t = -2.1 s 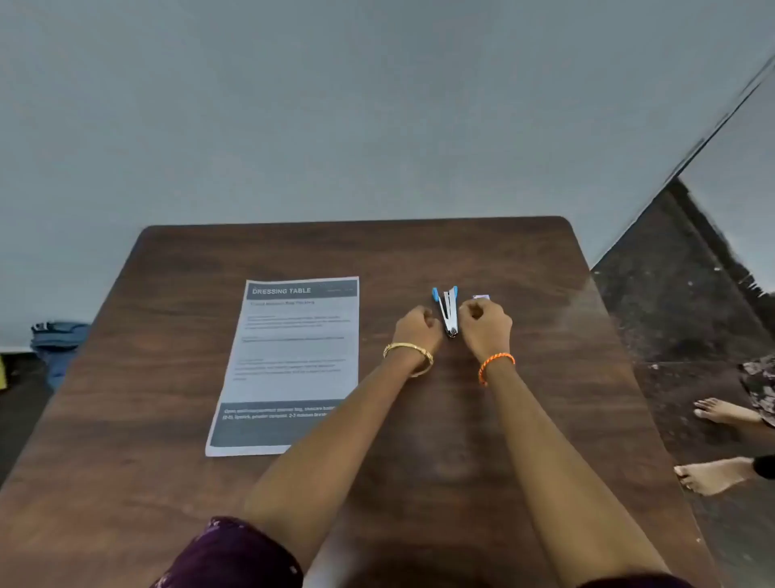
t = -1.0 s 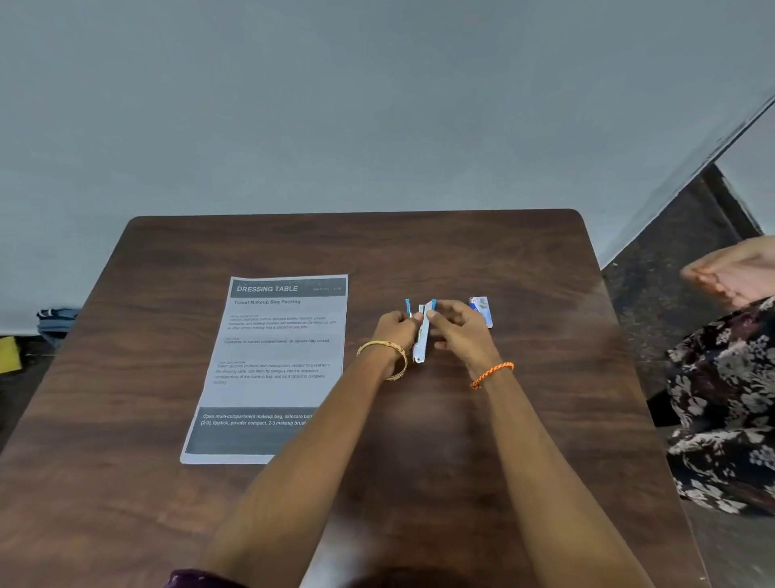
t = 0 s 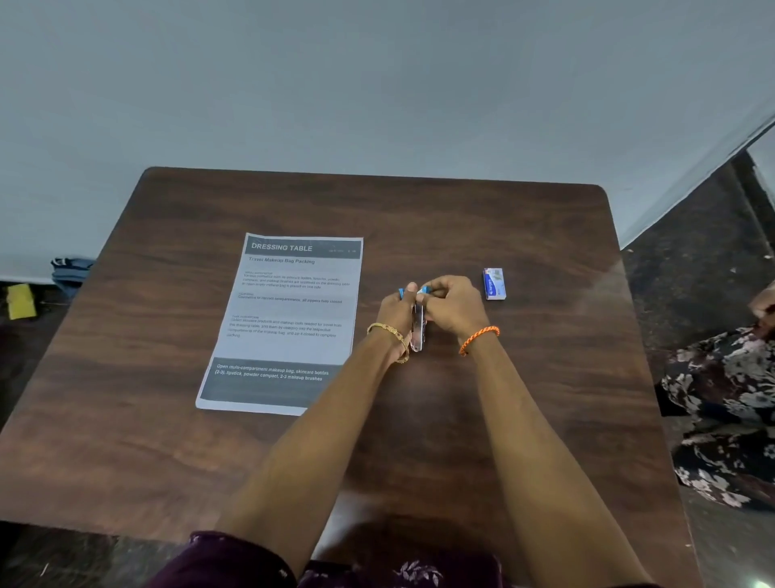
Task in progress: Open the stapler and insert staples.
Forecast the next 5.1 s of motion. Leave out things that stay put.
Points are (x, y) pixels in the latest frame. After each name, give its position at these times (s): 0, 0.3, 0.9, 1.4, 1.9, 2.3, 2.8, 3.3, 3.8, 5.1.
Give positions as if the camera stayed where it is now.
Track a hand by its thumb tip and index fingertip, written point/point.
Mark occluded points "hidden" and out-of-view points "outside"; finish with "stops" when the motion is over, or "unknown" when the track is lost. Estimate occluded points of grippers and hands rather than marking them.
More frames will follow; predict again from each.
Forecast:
blue and silver stapler: (418, 321) (416, 320) (422, 297) (412, 335) (405, 361) (400, 373) (391, 369) (391, 375) (386, 388) (379, 403)
left hand: (413, 286)/(426, 300) (409, 284)/(423, 303) (396, 252)/(412, 260) (395, 277)/(420, 281) (400, 298)/(423, 309) (398, 308)/(415, 319) (382, 303)/(400, 313) (385, 306)/(406, 321) (383, 317)/(402, 332) (383, 334)/(402, 353)
right hand: (416, 298)/(419, 292) (423, 294)/(425, 289) (453, 271)/(457, 265) (426, 402)/(429, 394) (412, 331)/(404, 313) (410, 338)/(398, 330) (398, 349)/(392, 344) (405, 354)/(392, 348) (398, 356)/(387, 336) (383, 379)/(383, 367)

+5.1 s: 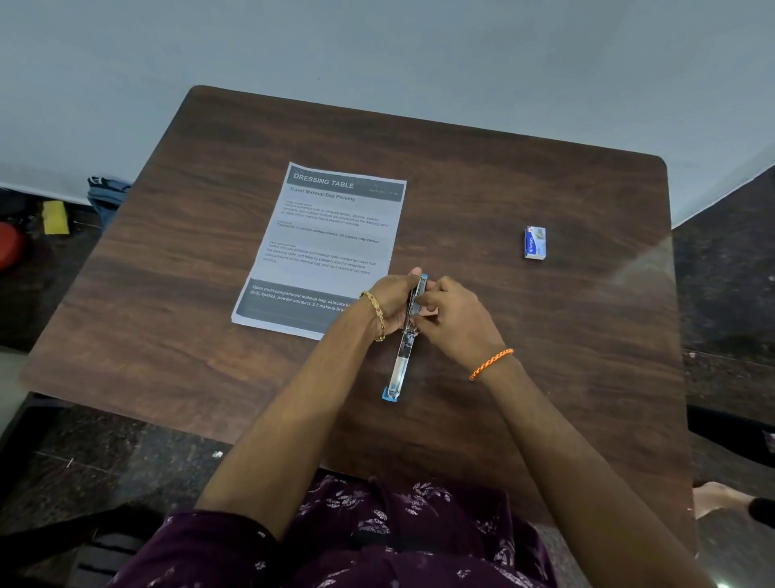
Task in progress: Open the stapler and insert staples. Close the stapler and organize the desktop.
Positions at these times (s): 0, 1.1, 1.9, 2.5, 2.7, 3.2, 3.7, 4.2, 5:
blue and silver stapler: (407, 338) (430, 338) (436, 339) (435, 323) (449, 311) (493, 271) (441, 302) (403, 334) (401, 336)
small blue staple box: (535, 242) (535, 242) (535, 242) (535, 242) (536, 240) (539, 236) (482, 270) (439, 293) (427, 288)
thin silver staple strip: hidden (542, 357) (561, 351) stops
left hand: (418, 274)/(437, 293) (436, 270)/(457, 287) (442, 273)/(463, 289) (439, 247)/(468, 280) (480, 225)/(482, 269) (531, 239)/(529, 238) (478, 260)/(472, 267) (435, 277)/(432, 293) (423, 270)/(425, 282)
right hand: (416, 314)/(416, 304) (548, 355)/(542, 350) (576, 352)/(562, 339) (554, 259)/(547, 251) (532, 243)/(543, 235) (531, 243)/(541, 227) (484, 254)/(484, 258) (444, 271)/(440, 274) (439, 313)/(440, 321)

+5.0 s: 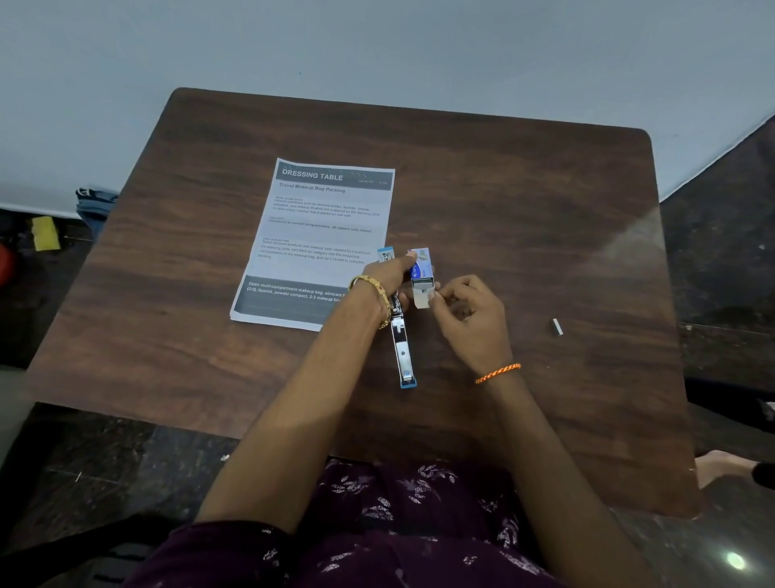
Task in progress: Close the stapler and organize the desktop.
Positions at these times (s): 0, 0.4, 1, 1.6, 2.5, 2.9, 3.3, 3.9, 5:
blue and silver stapler: (398, 321) (403, 324) (401, 328) (406, 325) (411, 328) (407, 329) (411, 326) (451, 291) (407, 313)
small blue staple box: (421, 272) (428, 276) (424, 281) (429, 278) (438, 278) (439, 280) (450, 280) (509, 249) (505, 245)
silver staple strip: hidden hidden hidden (465, 300) (472, 301) (466, 298) (477, 294) hidden (424, 271)
left hand: (416, 255)/(419, 267) (421, 263)/(416, 274) (418, 267)/(415, 279) (422, 263)/(427, 277) (433, 270)/(434, 280) (434, 276)/(434, 283) (451, 264)/(451, 280) (438, 233)/(455, 246) (420, 253)/(432, 264)
right hand: (434, 295)/(436, 302) (430, 303)/(432, 290) (432, 299)/(432, 288) (433, 312)/(441, 291) (447, 288)/(455, 284) (436, 299)/(454, 264) (451, 294)/(458, 262) (509, 265)/(519, 238) (435, 267)/(425, 260)

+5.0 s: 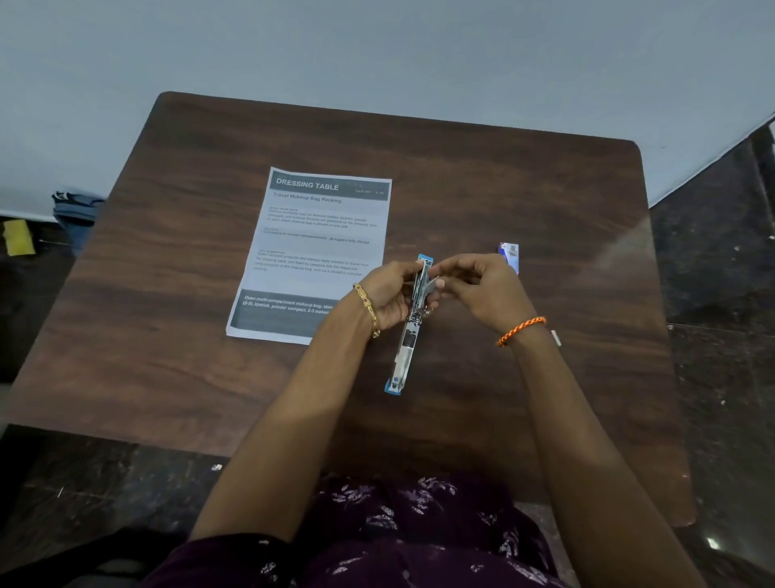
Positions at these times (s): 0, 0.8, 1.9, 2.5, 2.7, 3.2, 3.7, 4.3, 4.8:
blue and silver stapler: (411, 327) (384, 336) (386, 335) (385, 332) (385, 332) stops
silver staple strip: (429, 287) (398, 300) (401, 293) (408, 288) (405, 287) stops
left hand: (423, 268)/(436, 278) (401, 280)/(408, 290) (410, 282)/(411, 291) (408, 274)/(413, 288) (409, 275)/(413, 289) (408, 275)/(414, 284) stops
right hand: (439, 283)/(430, 276) (418, 287)/(401, 284) (418, 279)/(407, 276) (425, 272)/(409, 271) (421, 271)/(406, 269) (418, 277)/(404, 272) (409, 279)/(412, 272) (405, 285)/(414, 283) (406, 287)/(411, 286)

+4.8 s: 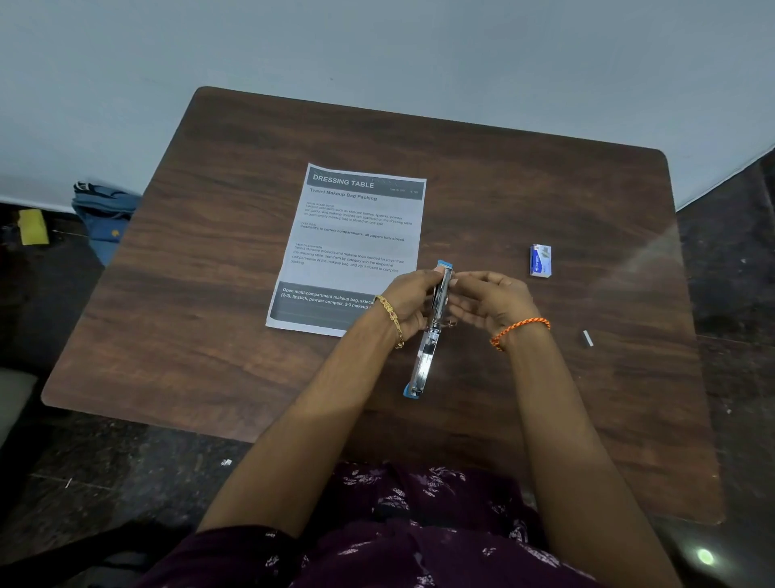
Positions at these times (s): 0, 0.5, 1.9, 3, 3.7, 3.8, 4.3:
blue and silver stapler: (432, 330) (433, 335) (427, 331) (430, 336) (428, 345) (423, 346) (417, 349)
silver staple strip: (444, 285) (443, 292) (439, 300) (435, 306) hidden hidden hidden
left hand: (446, 271)/(456, 283) (441, 274)/(455, 286) (432, 272)/(444, 282) (437, 275)/(448, 287) (426, 292)/(441, 299) (423, 293)/(438, 298) (421, 294)/(435, 304)
right hand: (449, 283)/(454, 281) (448, 289)/(453, 286) (445, 296)/(447, 297) (430, 300)/(445, 294) (462, 302)/(435, 290) (463, 300)/(435, 286) (452, 319)/(425, 305)

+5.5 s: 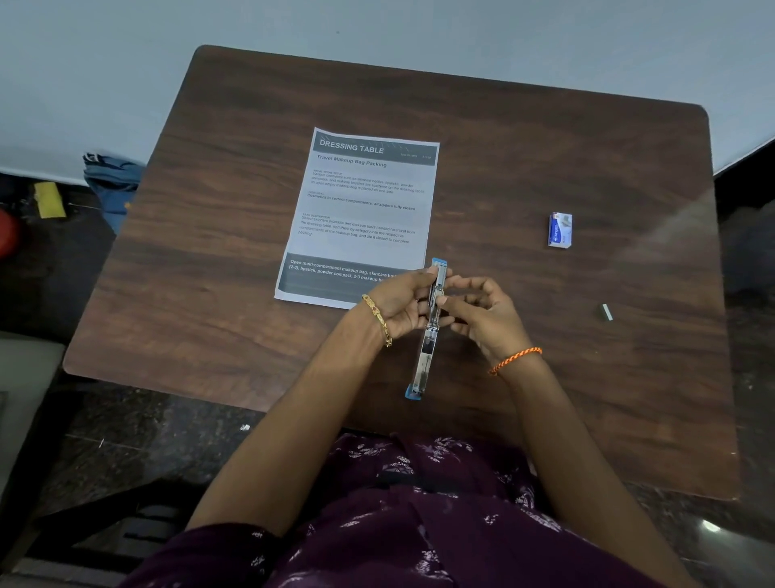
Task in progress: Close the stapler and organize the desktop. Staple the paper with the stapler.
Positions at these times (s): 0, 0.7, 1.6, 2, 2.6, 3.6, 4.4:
blue and silver stapler: (431, 330) (431, 318) (451, 277) (446, 276) (440, 258) (423, 179) (444, 155)
left hand: (438, 273)/(453, 276) (428, 264)/(441, 268) (458, 298)/(461, 263) (453, 298)/(454, 265) (447, 267)/(423, 220) (357, 156)/(317, 144) (331, 141)/(340, 139)
right hand: (438, 298)/(454, 286) (428, 343)/(443, 282) (462, 276)/(455, 251) (454, 274)/(446, 250) (440, 235)/(428, 240) (437, 158)/(406, 164) (435, 170)/(437, 132)

